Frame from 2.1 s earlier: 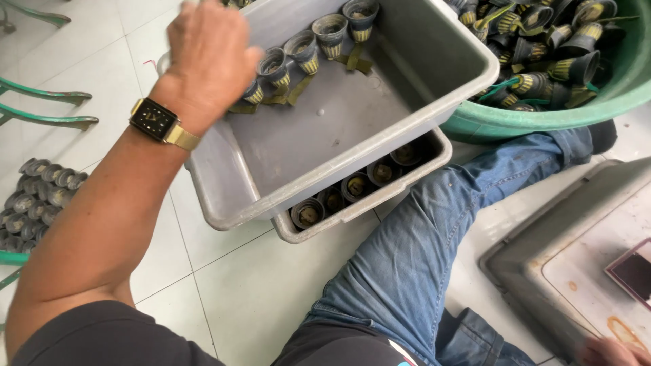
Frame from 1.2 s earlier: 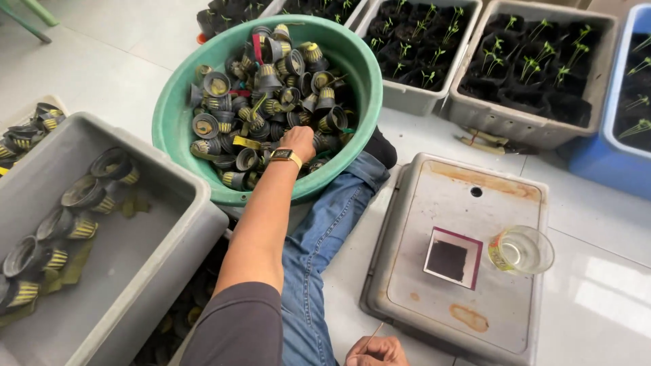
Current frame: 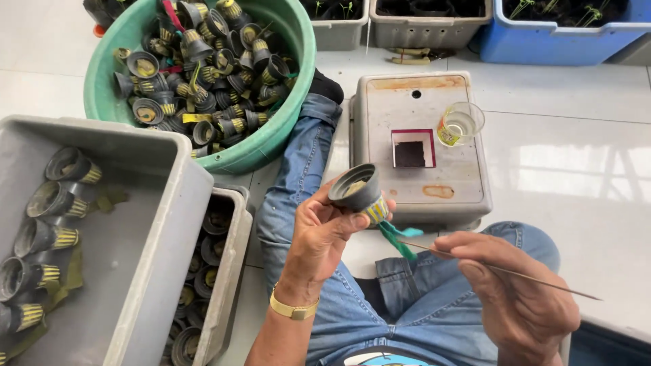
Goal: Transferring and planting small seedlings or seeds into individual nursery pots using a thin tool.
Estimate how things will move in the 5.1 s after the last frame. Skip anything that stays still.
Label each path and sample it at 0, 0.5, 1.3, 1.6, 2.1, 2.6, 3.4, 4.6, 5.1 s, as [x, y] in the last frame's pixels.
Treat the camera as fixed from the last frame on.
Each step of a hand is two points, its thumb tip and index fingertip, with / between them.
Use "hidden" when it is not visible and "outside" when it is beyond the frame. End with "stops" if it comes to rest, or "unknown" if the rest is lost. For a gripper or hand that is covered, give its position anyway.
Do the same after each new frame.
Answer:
gray net pot with teal wick: [360, 193] [381, 209] [412, 218] [417, 224] [407, 221] [409, 221] [411, 217] stops
thin wooden stick: [498, 268] [523, 300] [533, 261] [518, 226] [546, 230] [536, 245] [514, 219] [504, 236] [519, 246]
left hand: [368, 223]/[370, 179] [360, 223]/[373, 158] [391, 225]/[409, 189] [399, 232]/[417, 196] [389, 229]/[393, 187] [398, 229]/[404, 193] [394, 225]/[396, 187] [397, 228]/[389, 193] [401, 231]/[390, 190]
right hand: [467, 256]/[465, 241] [478, 276]/[475, 261] [471, 245]/[465, 233] [474, 233]/[456, 231] [506, 229]/[482, 232] [484, 239]/[469, 234] [487, 225]/[467, 223] [457, 234]/[446, 231] [467, 235]/[459, 229]

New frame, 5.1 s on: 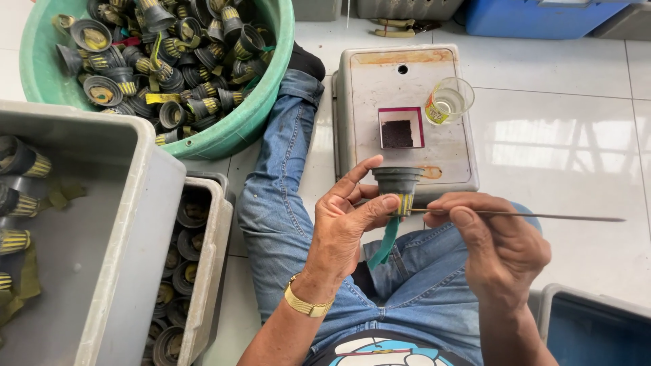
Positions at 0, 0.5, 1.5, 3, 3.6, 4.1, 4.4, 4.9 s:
thin wooden stick: [517, 215] [491, 226] [456, 197] [383, 206] stops
left hand: [392, 203]/[379, 160] [395, 203]/[379, 163] [420, 263]/[413, 252] [386, 244]/[386, 242] [387, 246]/[390, 240] [387, 245]/[389, 241] stops
right hand: [463, 205]/[454, 199] [435, 215]/[430, 207] [437, 198]/[429, 202] [373, 215]/[369, 217] stops

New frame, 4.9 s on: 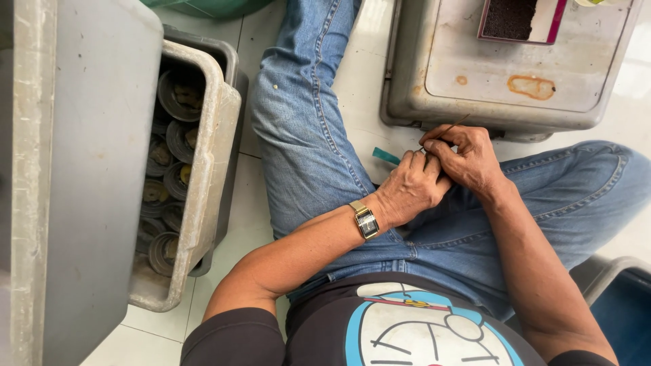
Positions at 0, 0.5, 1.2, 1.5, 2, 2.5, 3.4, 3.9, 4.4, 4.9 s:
gray net pot with teal wick: hidden hidden hidden [443, 167] [455, 179] [450, 180] [447, 179] stops
thin wooden stick: [444, 133] [449, 132] [456, 131] [455, 132] [462, 127] [453, 127] [449, 130] [449, 129] [450, 130] [472, 137]
left hand: [434, 177]/[437, 172] [436, 182]/[439, 178] [438, 183]/[441, 178] [442, 184]/[446, 180] [452, 195]/[475, 185] [447, 187]/[469, 182] [445, 187]/[466, 182] [445, 188]/[463, 182] [445, 190]/[466, 183] [431, 195]/[464, 176]
right hand: [430, 143]/[425, 140] [430, 143]/[425, 140] [436, 137]/[431, 135] [438, 137]/[431, 136] [440, 137]/[430, 138] [435, 144]/[426, 146] [435, 144]/[427, 143] [434, 144]/[427, 143] [435, 144]/[428, 144] [451, 146]/[442, 146]

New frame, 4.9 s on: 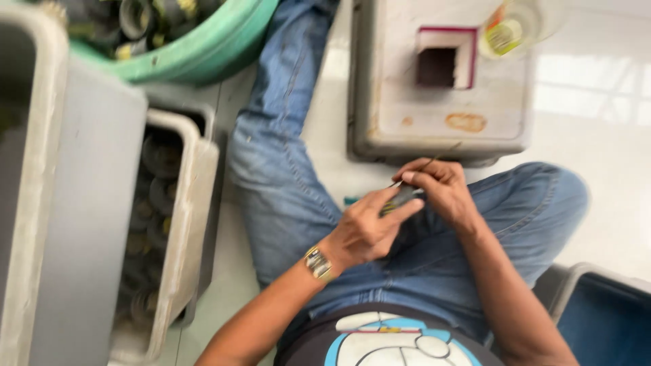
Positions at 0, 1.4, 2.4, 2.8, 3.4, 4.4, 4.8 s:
gray net pot with teal wick: [403, 201] [399, 91] [381, 71] [393, 68] [394, 70] [405, 77] [406, 81]
thin wooden stick: [425, 165] outside outside outside outside [484, 58] [475, 63]
left hand: [395, 220]/[418, 200] [386, 114]/[401, 69] [379, 95]/[378, 43] [388, 94]/[392, 42] [391, 94]/[394, 46] [399, 102]/[406, 51] [400, 105]/[408, 54]
right hand: [409, 174]/[402, 175] outside outside outside outside [439, 56]/[445, 38] [435, 56]/[438, 44]

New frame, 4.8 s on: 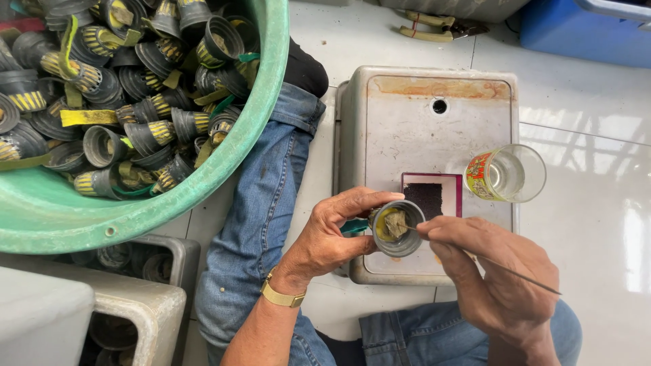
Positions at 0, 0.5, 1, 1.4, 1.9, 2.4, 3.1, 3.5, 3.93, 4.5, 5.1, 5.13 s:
gray net pot with teal wick: [397, 228] [396, 226] [392, 224] [394, 225] [395, 227] [395, 228] [394, 229] [395, 230] [398, 236] [384, 229] [369, 209] [369, 209]
thin wooden stick: [482, 259] [472, 258] [485, 256] [470, 256] [464, 252] [462, 248] [466, 244] [469, 247] [527, 221] [598, 184] [561, 149] [560, 149]
left hand: [390, 252]/[399, 200] [389, 251]/[400, 200] [389, 251]/[399, 196] [390, 253]/[402, 198] [388, 252]/[403, 200] [390, 252]/[404, 201] [386, 252]/[403, 203] [389, 251]/[404, 203] [384, 255]/[411, 211] [376, 249]/[398, 205] [371, 236]/[371, 178] [371, 236]/[372, 178]
right hand: [434, 232]/[437, 224] [426, 236]/[428, 226] [433, 237]/[437, 222] [426, 233]/[428, 221] [420, 235]/[425, 221] [421, 238]/[425, 225] [426, 232]/[429, 218] [424, 234]/[428, 220] [477, 206]/[482, 197] [559, 181]/[556, 174] [548, 147]/[547, 146] [548, 147]/[546, 146]

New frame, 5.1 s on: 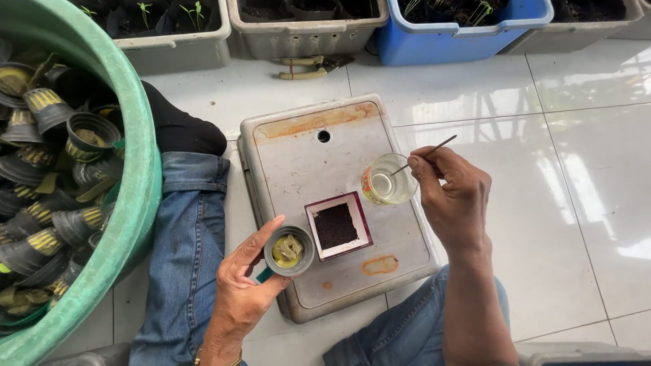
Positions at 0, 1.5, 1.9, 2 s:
gray net pot with teal wick: [288, 251] [297, 239] [286, 231] [287, 230]
left hand: [299, 276]/[282, 222] [276, 242]/[281, 210] [276, 231]/[277, 205] [278, 230]/[276, 204]

